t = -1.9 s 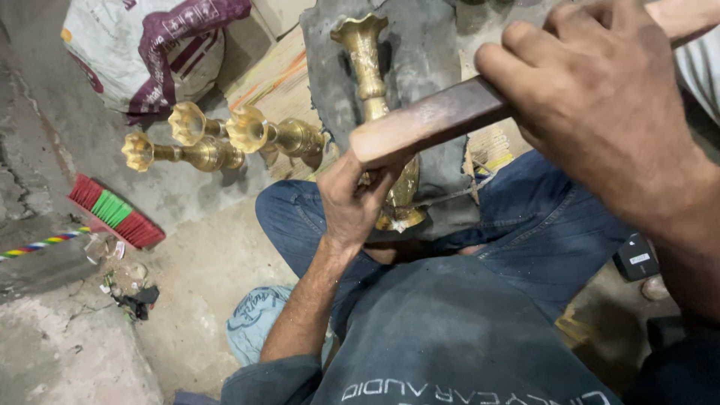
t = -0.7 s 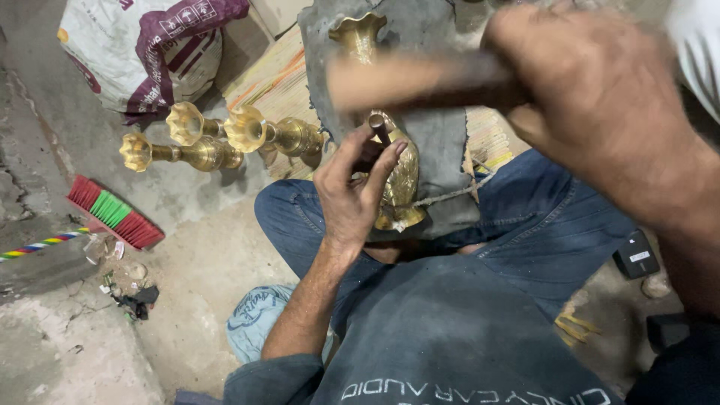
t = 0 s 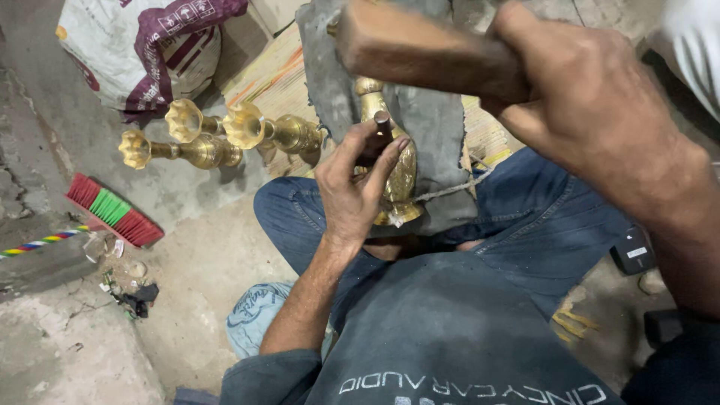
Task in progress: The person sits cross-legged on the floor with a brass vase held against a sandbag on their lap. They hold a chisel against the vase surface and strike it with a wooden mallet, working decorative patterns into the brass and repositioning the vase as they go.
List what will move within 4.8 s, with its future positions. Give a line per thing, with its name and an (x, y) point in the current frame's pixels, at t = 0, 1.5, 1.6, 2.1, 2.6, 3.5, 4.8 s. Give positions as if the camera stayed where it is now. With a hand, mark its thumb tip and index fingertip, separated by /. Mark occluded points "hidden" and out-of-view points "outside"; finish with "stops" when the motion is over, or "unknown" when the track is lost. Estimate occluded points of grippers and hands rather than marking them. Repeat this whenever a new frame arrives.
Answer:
wooden mallet bar: (450, 56) (468, 67) (513, 94) (484, 99) (488, 79) (507, 110) (492, 83)
small metal chisel: (382, 128) (391, 134) (392, 135) (396, 136) (400, 138) hidden (427, 124)
left hand: (401, 147)/(381, 128) (404, 150)/(388, 128) (404, 151)/(390, 131) (408, 155)/(395, 133) (407, 154)/(389, 138) (414, 157)/(399, 134) (430, 149)/(432, 111)
right hand: (499, 84)/(507, 53) (509, 87)/(515, 58) (519, 82)/(520, 63) (524, 95)/(525, 71) (513, 99)/(520, 73) (522, 116)/(522, 82) (489, 124)/(514, 79)

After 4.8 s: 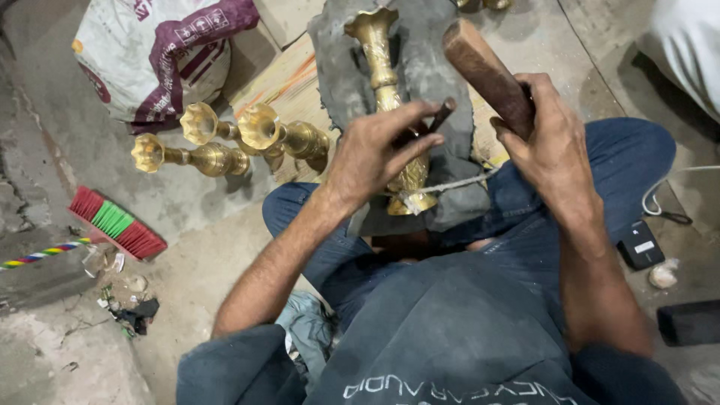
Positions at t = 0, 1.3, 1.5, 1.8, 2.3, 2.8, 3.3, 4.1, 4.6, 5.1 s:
wooden mallet bar: (495, 84) (554, 73) (565, 79) (516, 111) (520, 112) (570, 105) (539, 128) (561, 128) (574, 117) (502, 138)
small metal chisel: (436, 120) (443, 114) (442, 113) (440, 118) (445, 121) (448, 126) (447, 130) (447, 140) (441, 145) (421, 150)
left hand: (440, 145)/(441, 108) (444, 136)/(442, 105) (445, 134)/(442, 104) (445, 135)/(440, 108) (445, 142)/(445, 112) (446, 146)/(447, 113) (443, 152)/(446, 118) (439, 161)/(449, 129) (431, 165)/(440, 134) (429, 167)/(439, 138)
right hand: (493, 124)/(515, 79) (520, 124)/(539, 108) (525, 127)/(542, 123) (526, 127)/(547, 112) (526, 131)/(541, 124) (523, 132)/(546, 113) (525, 136)/(540, 129) (526, 136)/(545, 129) (529, 142)/(554, 120) (537, 141)/(545, 127)

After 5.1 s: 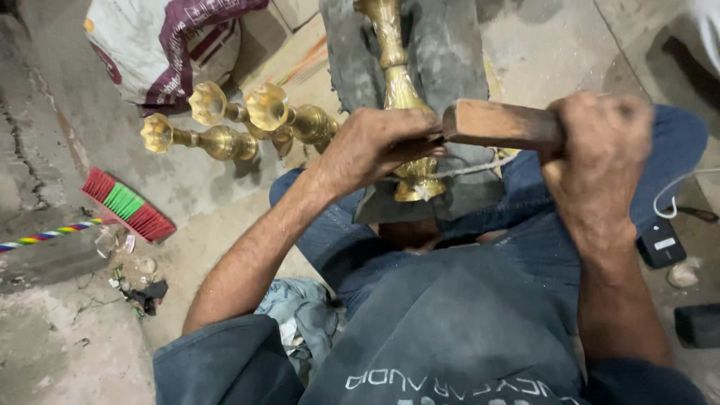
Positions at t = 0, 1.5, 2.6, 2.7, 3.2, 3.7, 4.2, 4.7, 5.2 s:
wooden mallet bar: (518, 127) (513, 92) (519, 106) (517, 101) (502, 121) (521, 115) (516, 117) (500, 122) (504, 118)
left hand: (441, 155)/(452, 124) (415, 151)/(412, 130) (417, 164)/(417, 142) (417, 165)/(416, 142) (411, 168)/(409, 142) (403, 173)/(402, 151) (402, 175)/(401, 156) (398, 180)/(394, 167) (402, 176)/(398, 159)
right hand: (554, 131)/(565, 116) (531, 86)/(540, 62) (536, 104)/(544, 76) (530, 100)/(541, 79) (549, 115)/(546, 88) (540, 113)/(545, 88) (552, 115)/(540, 83) (532, 113)/(529, 90) (544, 111)/(541, 83)

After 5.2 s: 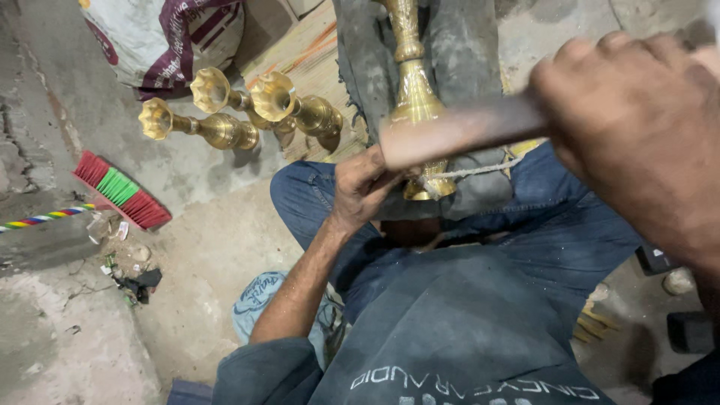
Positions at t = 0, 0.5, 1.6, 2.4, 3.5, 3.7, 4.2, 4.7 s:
wooden mallet bar: (518, 118) (483, 79) (464, 88) (449, 94) (457, 112) (470, 120) (470, 114) (500, 124)
left hand: (407, 172)/(404, 155) (402, 148)/(390, 132) (411, 154)/(398, 140) (413, 154)/(398, 146) (414, 166)/(400, 154) (415, 166)/(402, 151) (416, 168)/(405, 154) (420, 175)/(411, 163)
right hand: (559, 113)/(558, 84) (535, 67)/(519, 45) (519, 60)/(497, 38) (507, 88)/(505, 62) (509, 104)/(512, 71) (519, 105)/(521, 73) (522, 114)/(524, 76) (535, 107)/(535, 81)

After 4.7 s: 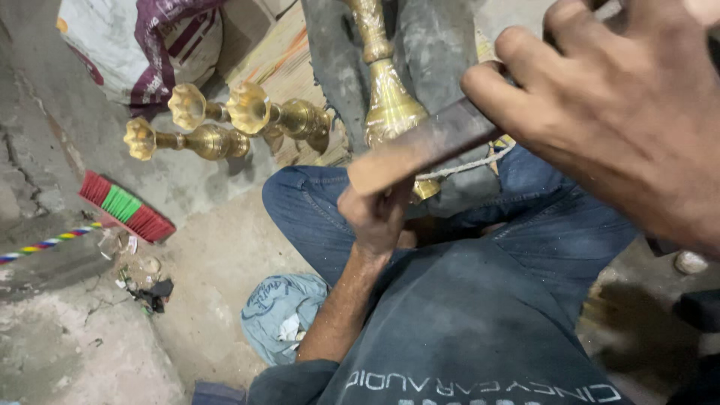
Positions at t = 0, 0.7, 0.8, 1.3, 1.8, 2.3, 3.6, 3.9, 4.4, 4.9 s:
wooden mallet bar: (478, 118) (487, 126) (479, 133) (401, 86) (448, 58) (491, 88) (574, 43) (491, 92) (514, 94) (541, 65)
small metal chisel: hidden hidden hidden (322, 93) (372, 118) hidden (414, 134) (393, 131) (357, 126) (318, 120)
engraved brass vase: (389, 94) (389, 94) (389, 94) (389, 114) (387, 92) stops
left hand: (408, 171)/(397, 161) (410, 176)/(398, 165) (410, 175)/(398, 168) (324, 92)/(320, 81) (388, 128)/(377, 111) (421, 153)/(414, 127) (421, 153)/(411, 127) (413, 151)/(401, 126) (405, 151)/(393, 139) (337, 121)/(320, 102)
right hand: (515, 97)/(510, 70) (515, 112)/(510, 81) (514, 114)/(509, 85) (410, 146)/(421, 72) (455, 112)/(476, 72) (526, 96)/(517, 58) (526, 94)/(545, 54) (527, 90)/(525, 53) (520, 76)/(527, 59) (556, 82)/(583, 69)

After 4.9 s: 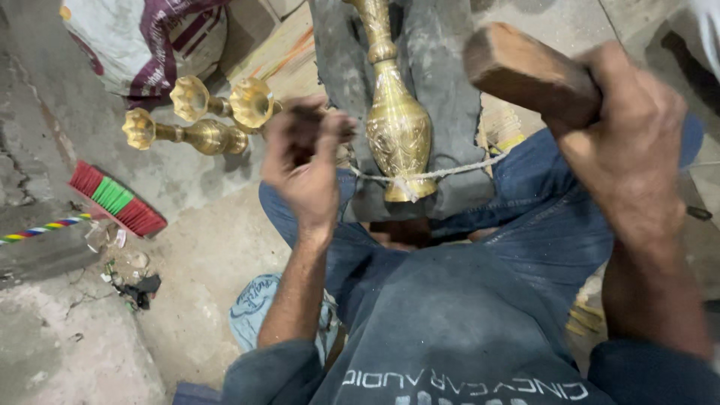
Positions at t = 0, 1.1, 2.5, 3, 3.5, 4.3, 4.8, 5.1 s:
wooden mallet bar: (538, 77) (589, 91) (514, 117) (519, 120) (575, 112) (513, 119) (524, 128) (518, 104)
small metal chisel: (321, 118) (447, 124) (437, 132) (434, 139) (437, 138) (434, 148) (422, 159) hidden
left hand: (340, 120)/(323, 101) (441, 150)/(446, 118) (438, 153)/(437, 119) (435, 158)/(435, 128) (432, 162)/(435, 130) (429, 167)/(432, 137) (427, 169)/(436, 141) (417, 160)/(420, 137)
right hand: (551, 94)/(577, 82) (533, 123)/(556, 117) (532, 122)/(549, 105) (530, 121)/(548, 107) (533, 115)/(557, 104) (539, 113)/(552, 109) (529, 113)/(542, 100) (530, 107)/(547, 85)

